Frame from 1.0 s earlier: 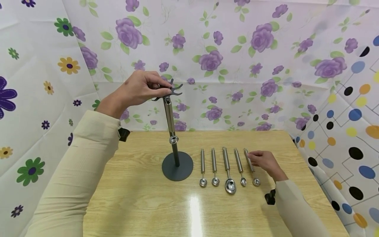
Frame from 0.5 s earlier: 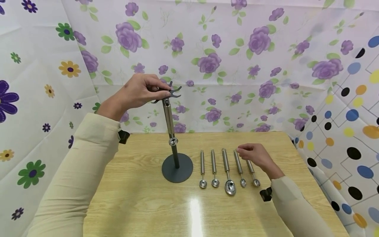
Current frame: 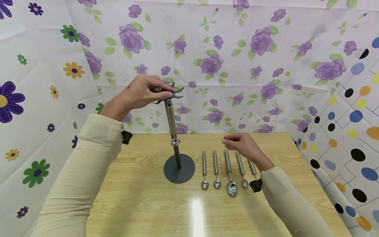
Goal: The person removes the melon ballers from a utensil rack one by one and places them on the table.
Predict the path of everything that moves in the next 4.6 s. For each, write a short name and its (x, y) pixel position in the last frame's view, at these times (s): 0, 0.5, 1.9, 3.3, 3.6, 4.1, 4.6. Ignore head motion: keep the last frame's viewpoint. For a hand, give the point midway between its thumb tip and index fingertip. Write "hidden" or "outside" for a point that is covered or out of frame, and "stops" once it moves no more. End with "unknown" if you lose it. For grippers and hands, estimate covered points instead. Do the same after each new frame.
stainless steel melon baller: (172, 124) (172, 124) (172, 123) (181, 128) (191, 129) (210, 132) (225, 135)
right hand: (220, 139) (210, 131) (170, 125) (176, 129) (187, 130) (205, 134) (219, 135)

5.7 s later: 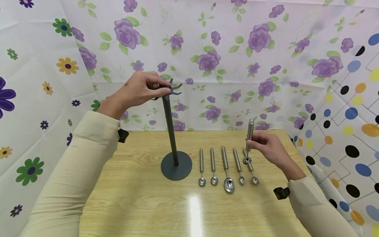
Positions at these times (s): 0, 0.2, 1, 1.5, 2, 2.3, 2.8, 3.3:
stainless steel melon baller: (249, 140) (253, 142) (261, 151) (264, 158) (264, 163) (263, 165) (261, 164) (259, 165)
right hand: (243, 140) (247, 142) (256, 148) (259, 153) (258, 158) (257, 159) (255, 158) (254, 160)

